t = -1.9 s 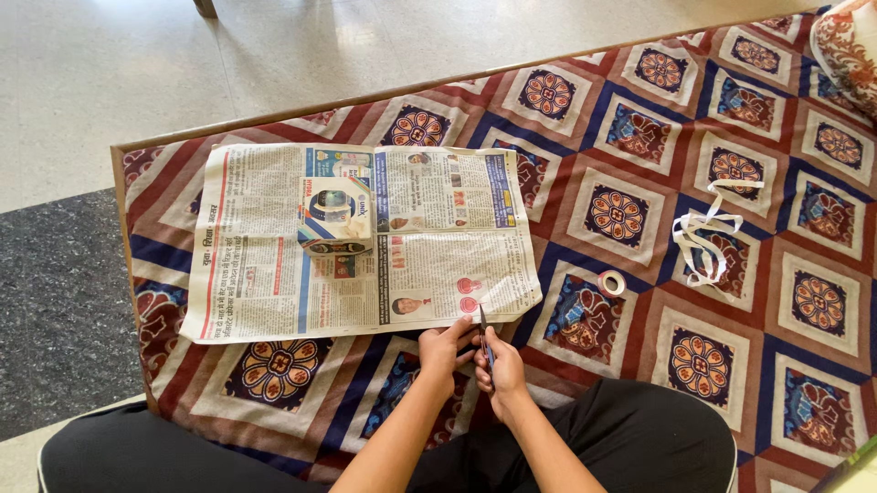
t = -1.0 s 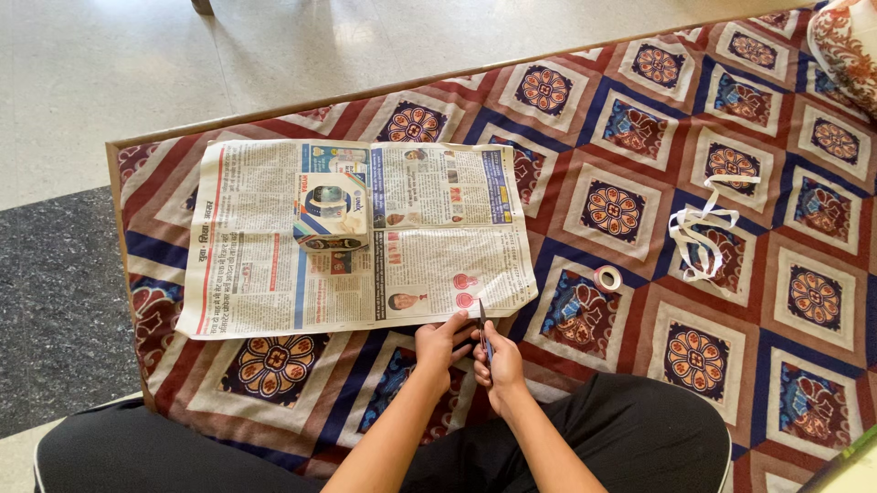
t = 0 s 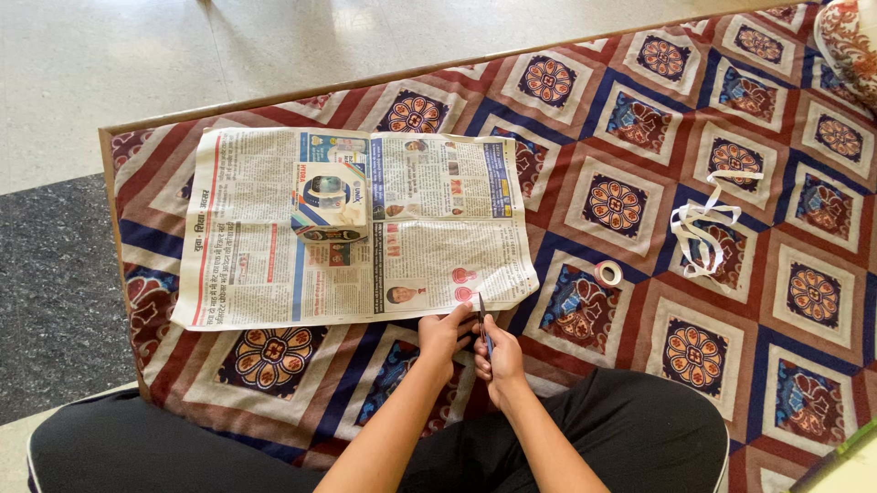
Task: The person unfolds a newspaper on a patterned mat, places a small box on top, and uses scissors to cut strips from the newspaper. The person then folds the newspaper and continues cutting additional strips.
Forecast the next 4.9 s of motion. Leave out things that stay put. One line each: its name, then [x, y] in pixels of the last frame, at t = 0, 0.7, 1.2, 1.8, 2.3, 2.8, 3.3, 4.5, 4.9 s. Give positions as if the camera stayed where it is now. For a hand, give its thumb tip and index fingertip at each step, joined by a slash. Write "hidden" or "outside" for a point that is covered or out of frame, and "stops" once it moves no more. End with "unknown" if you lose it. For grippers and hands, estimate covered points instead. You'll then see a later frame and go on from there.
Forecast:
blue-handled scissors: [484, 322] [481, 320] [483, 318] [484, 310] [485, 309] [486, 302] [485, 302] [483, 292] [484, 288]
right hand: [491, 316]/[477, 331] [489, 315]/[477, 331] [490, 313]/[477, 328] [490, 304]/[479, 321] [490, 302]/[483, 323] [490, 297]/[485, 320] [490, 297]/[482, 315] [488, 289]/[482, 313] [489, 284]/[482, 306]

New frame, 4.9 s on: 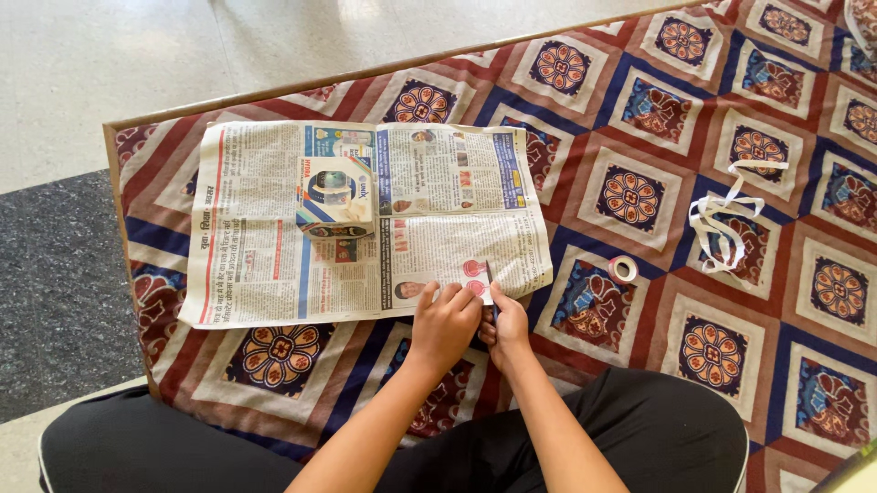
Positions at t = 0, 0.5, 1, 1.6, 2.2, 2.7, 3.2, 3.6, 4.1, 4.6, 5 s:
blue-handled scissors: [491, 286] [492, 285] [493, 273] [492, 272] [491, 263] [490, 263] [488, 254] [489, 251] [487, 251] [486, 237] [487, 237]
right hand: [495, 282]/[489, 304] [497, 283]/[489, 303] [498, 273]/[486, 289] [496, 273]/[484, 289] [495, 263]/[481, 277] [493, 263]/[477, 271] [493, 254]/[476, 262] [492, 251]/[476, 258] [491, 251]/[474, 257] [491, 238]/[476, 243] [492, 238]/[477, 243]

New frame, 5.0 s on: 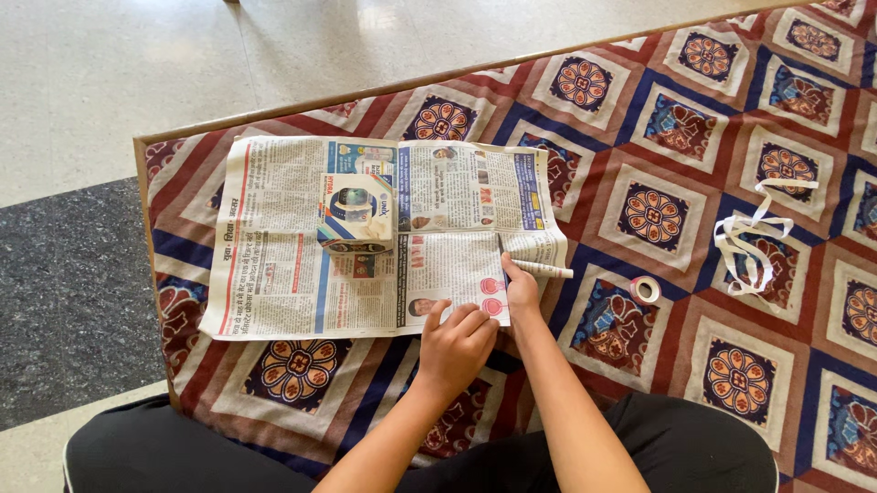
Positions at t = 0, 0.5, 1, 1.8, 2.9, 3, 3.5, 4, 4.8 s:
blue-handled scissors: [502, 253] [501, 254] [502, 253] [501, 243] [505, 283] [506, 291] [531, 300] [520, 276] [508, 244]
right hand: [506, 254]/[491, 259] [507, 256]/[491, 260] [507, 254]/[492, 256] [505, 243]/[493, 244] [512, 276]/[494, 286] [514, 281]/[498, 296] [541, 295]/[519, 303] [525, 263]/[509, 280] [509, 236]/[500, 253]

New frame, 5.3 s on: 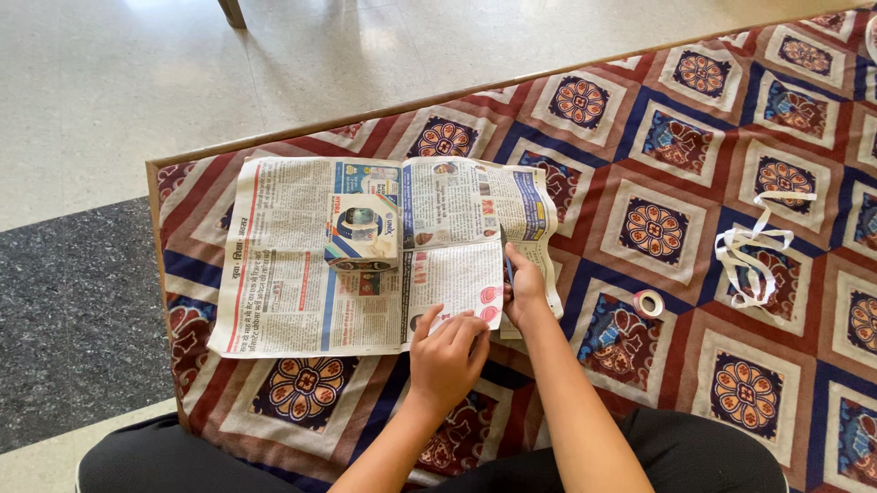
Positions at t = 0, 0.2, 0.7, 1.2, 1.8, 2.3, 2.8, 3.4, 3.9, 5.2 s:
blue-handled scissors: [506, 253] [507, 253] [510, 261] [509, 257] [508, 241] [508, 242] [507, 242] [509, 231] [510, 233] [510, 219]
right hand: [509, 245]/[499, 259] [511, 243]/[502, 258] [514, 251]/[507, 271] [514, 248]/[507, 268] [511, 237]/[496, 248] [511, 237]/[498, 252] [510, 239]/[496, 253] [512, 228]/[495, 236] [512, 229]/[495, 235] [515, 214]/[498, 213]

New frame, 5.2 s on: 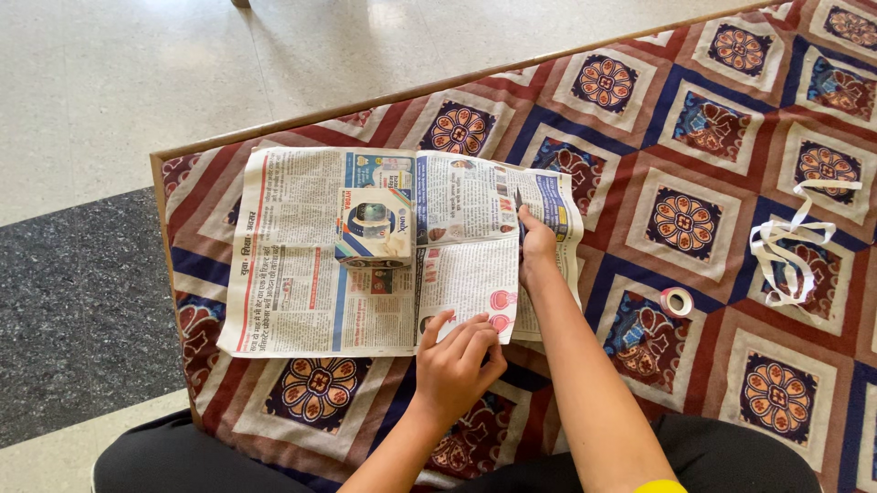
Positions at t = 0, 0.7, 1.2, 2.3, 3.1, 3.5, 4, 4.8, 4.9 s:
blue-handled scissors: [519, 211] [520, 217] [520, 206] [523, 199] [520, 191] [521, 182] [520, 179] [519, 169] [519, 169]
right hand: [525, 206]/[507, 205] [525, 213]/[509, 227] [524, 201]/[509, 212] [525, 193]/[510, 192] [521, 184]/[507, 185] [522, 176]/[508, 176] [523, 175]/[506, 180] [521, 165]/[507, 172] [520, 164]/[507, 172]

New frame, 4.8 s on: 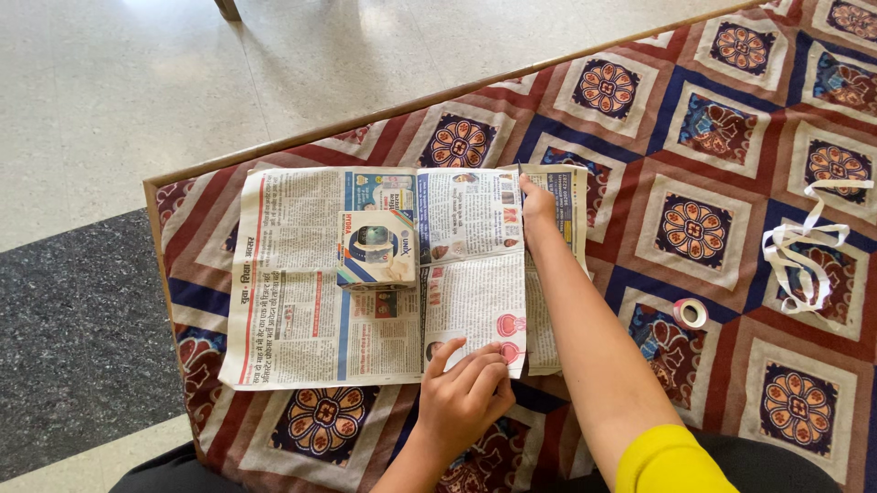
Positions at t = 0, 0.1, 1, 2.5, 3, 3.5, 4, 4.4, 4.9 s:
large newspaper sheet: [378, 277] [379, 276] [367, 278] [374, 275] [386, 272] [397, 278] [394, 284] [420, 287] [424, 278]
blue-handled scissors: [521, 178] [521, 178] [584, 246] [607, 263] [542, 303] [558, 230] [540, 294] [550, 283] [549, 292]
small smartwatch box: [377, 249] [377, 249] [377, 249] [377, 249] [378, 253] [389, 255] [384, 260] [408, 273] [416, 267]
narrow newspaper strip: [559, 263] [559, 263] [559, 263] [644, 270] [633, 282] stops
left hand: [500, 369]/[498, 373] [501, 370]/[499, 373] [493, 372]/[487, 368] [340, 340]/[315, 319] [265, 307]/[239, 297] [272, 306]/[262, 314] [297, 341]/[291, 355] [369, 389]/[360, 398] [398, 326]/[382, 313]
right hand: [522, 174]/[508, 181] [522, 173]/[508, 182] [585, 231]/[573, 249] [578, 278]/[582, 277] [509, 323]/[522, 322] [531, 251]/[547, 239] [505, 285]/[518, 304] [513, 288]/[524, 287] [517, 302]/[533, 300]

